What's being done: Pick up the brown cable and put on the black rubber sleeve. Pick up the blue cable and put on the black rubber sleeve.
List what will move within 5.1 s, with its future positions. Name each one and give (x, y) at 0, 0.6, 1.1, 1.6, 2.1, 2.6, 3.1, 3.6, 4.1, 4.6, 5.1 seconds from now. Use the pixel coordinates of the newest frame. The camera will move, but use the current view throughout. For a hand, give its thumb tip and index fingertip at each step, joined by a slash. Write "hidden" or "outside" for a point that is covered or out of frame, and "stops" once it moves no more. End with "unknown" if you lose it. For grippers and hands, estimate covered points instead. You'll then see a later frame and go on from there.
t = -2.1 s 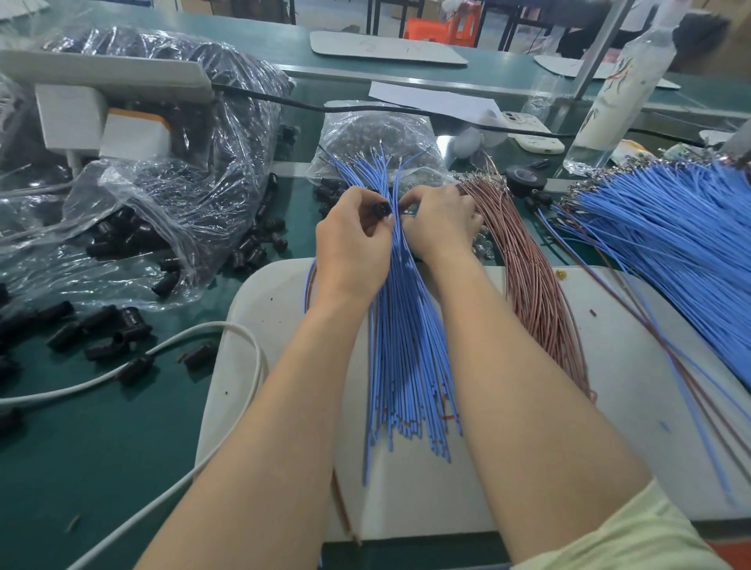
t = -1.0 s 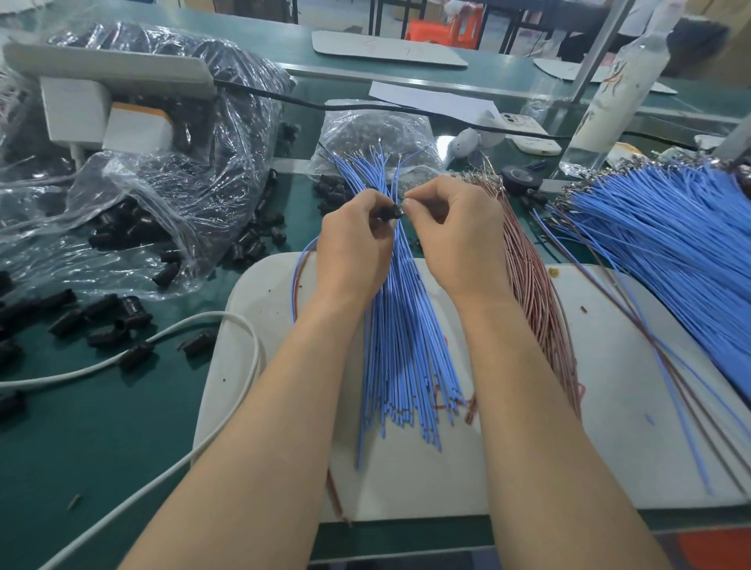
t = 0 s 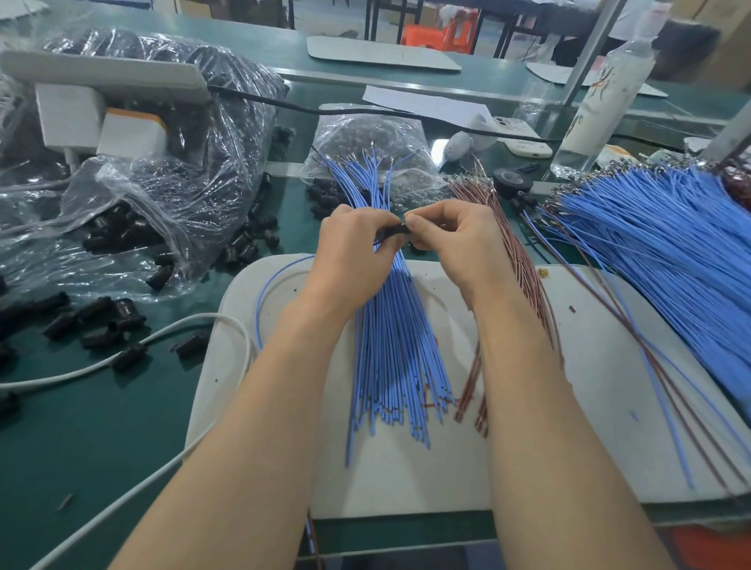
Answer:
black rubber sleeve with blue and brown cables: (393, 230) (396, 227) (397, 220) (396, 226) (402, 218) (382, 199) (373, 195) (377, 198) (398, 203) (393, 214) (587, 25)
small clear bulb: (405, 223) (411, 219) (408, 215) (411, 222) (415, 211) (424, 199) (393, 192) (391, 193) (413, 196) (404, 208) hidden
left hand: (402, 228)/(405, 225) (405, 227)/(401, 219) (396, 222)/(399, 217) (402, 227)/(401, 225) (408, 222)/(409, 223) (386, 205)/(388, 188) (370, 209)/(383, 192) (371, 211)/(385, 195) (395, 212)/(406, 195) (394, 219)/(404, 214) outside
right hand: (409, 219)/(406, 220) (414, 212)/(407, 217) (411, 206)/(401, 214) (408, 218)/(403, 230) (414, 202)/(406, 216) (430, 195)/(426, 193) (402, 196)/(398, 184) (398, 193)/(393, 188) (418, 194)/(412, 188) (405, 204)/(403, 201) (628, 121)/(589, 131)

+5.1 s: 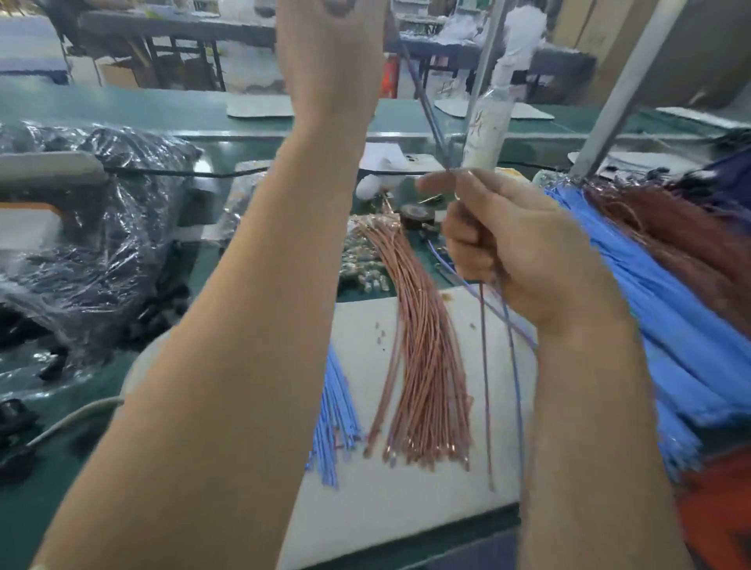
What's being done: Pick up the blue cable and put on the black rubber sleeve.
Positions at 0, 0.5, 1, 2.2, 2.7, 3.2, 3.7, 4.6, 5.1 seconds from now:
black rubber sleeve with blue and brown cables: (422, 100) (479, 289) (496, 291) stops
black rubber sleeve: hidden hidden hidden (250, 215) (272, 268) (262, 258) (285, 272) (295, 277) (299, 277)
blue cable: hidden hidden hidden hidden hidden (313, 333) (338, 249) (382, 233) (385, 231)
left hand: (383, 7)/(381, 22) (481, 255)/(490, 255) (255, 175)/(257, 164) (209, 204)/(212, 211) (271, 257)/(270, 267) (275, 261)/(258, 257) (295, 273)/(283, 270) (296, 284)/(294, 275) (298, 284)/(301, 273)
right hand: (456, 179)/(426, 190) (506, 288)/(510, 284) (276, 257)/(272, 257) (246, 224)/(242, 208) (282, 282)/(295, 264) (306, 291)/(307, 300) (353, 223)/(352, 217) (431, 223)/(425, 224) (433, 221)/(427, 223)

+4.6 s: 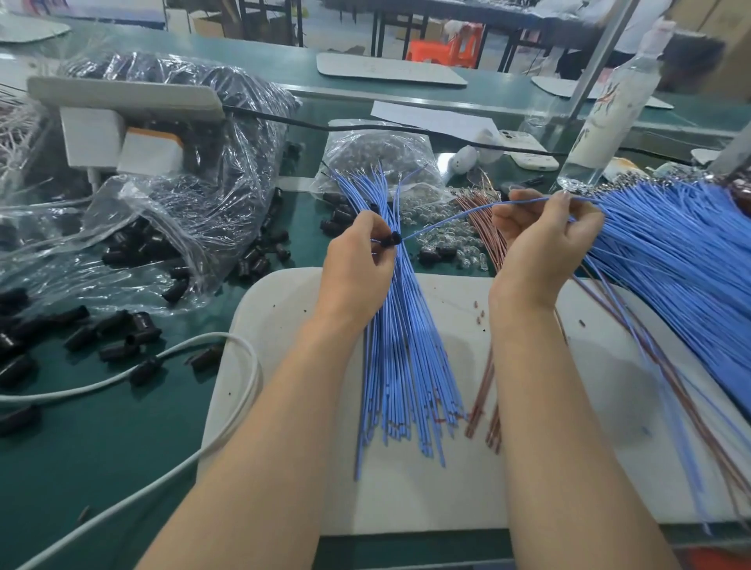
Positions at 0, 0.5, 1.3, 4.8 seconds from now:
blue cable: (499, 203) (503, 201) (501, 206) (362, 381)
right hand: (560, 199)/(557, 199) (563, 197)/(559, 197) (570, 203)/(562, 201) (383, 239)/(379, 259)

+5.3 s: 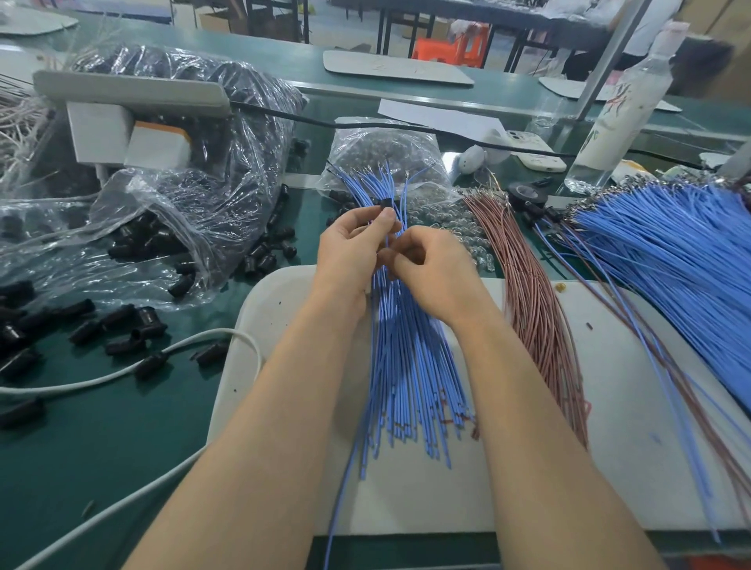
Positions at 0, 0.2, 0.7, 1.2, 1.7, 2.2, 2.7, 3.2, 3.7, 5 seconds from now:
black rubber sleeve: hidden hidden (375, 212) (374, 216) (379, 219) (381, 219) (434, 204) (409, 197) (426, 231) (431, 242)
blue cable: (367, 382) (368, 383) (366, 379) (368, 378) (371, 379) (372, 381) (405, 379) (399, 381) (388, 392) (380, 404)
brown cable: hidden hidden hidden hidden (500, 329) (502, 324) (491, 320) (481, 225) (512, 197) (543, 172)
right hand: (383, 252)/(384, 257) (373, 262)/(379, 270) (490, 259)/(512, 247) (527, 252)/(515, 250) (506, 242)/(504, 250) (523, 239)/(514, 242) (452, 203)/(448, 208) (495, 196)/(491, 191) (451, 210)/(442, 216) (465, 199)/(458, 208)

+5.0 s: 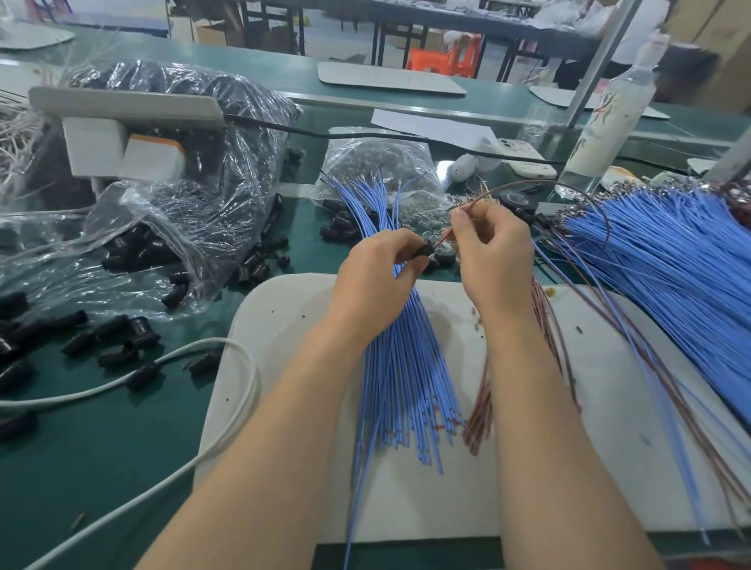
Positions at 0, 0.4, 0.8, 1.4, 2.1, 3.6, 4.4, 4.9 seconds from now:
black rubber sleeve: (424, 250) (421, 238) (424, 241) (422, 243) (424, 247) hidden (391, 220) (387, 215)
blue cable: (375, 411) (379, 411) (376, 411) (366, 412) (363, 412) hidden (357, 382) (363, 378)
brown cable: (530, 181) (565, 189) (548, 177) (554, 161) (535, 169) hidden (366, 375) (370, 378)
right hand: (455, 208)/(450, 217) (486, 208)/(476, 212) (451, 222)/(445, 217) (470, 209)/(466, 196) (453, 215)/(447, 206) unknown

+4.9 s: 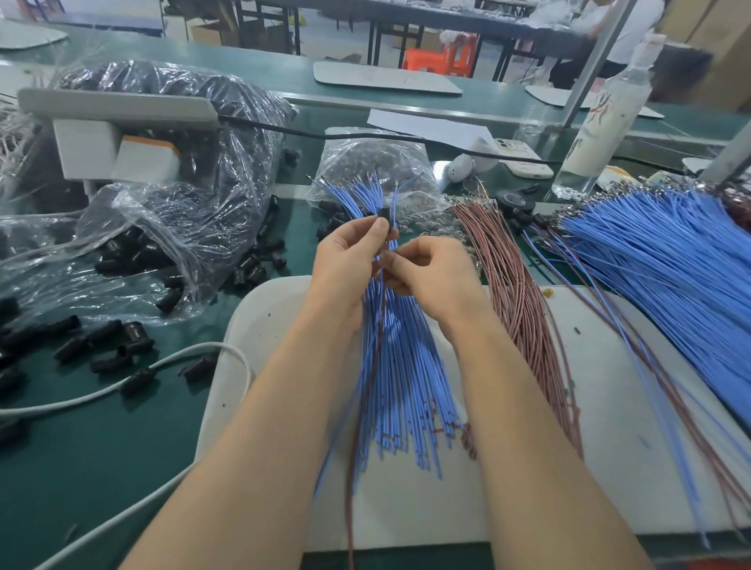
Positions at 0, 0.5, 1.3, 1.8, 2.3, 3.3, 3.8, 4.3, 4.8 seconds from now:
black rubber sleeve: (384, 217) (367, 216) (385, 222) (414, 241) (377, 223) (372, 232) (376, 233) (387, 235) (387, 239)
blue cable: (360, 382) (347, 357) hidden hidden hidden hidden hidden hidden hidden
brown cable: (367, 382) (374, 393) (364, 417) (350, 420) (347, 407) (350, 419) (349, 421) (346, 442) (340, 458)
small clear bulb: hidden hidden hidden hidden hidden hidden (404, 225) (411, 229) (392, 236)
left hand: (382, 227)/(388, 231) (367, 222)/(372, 211) (383, 232)/(395, 218) (410, 248)/(421, 241) (373, 230)/(383, 214) (372, 239)/(380, 223) (377, 239)/(386, 225) (385, 243)/(398, 230) (379, 243)/(387, 245)
right hand: (372, 257)/(363, 251) (429, 235)/(425, 245) (418, 233)/(418, 225) (423, 232)/(418, 236) (467, 254)/(463, 248) (414, 231)/(403, 217) (413, 221)/(409, 214) (419, 232)/(414, 222) (389, 239)/(393, 230)

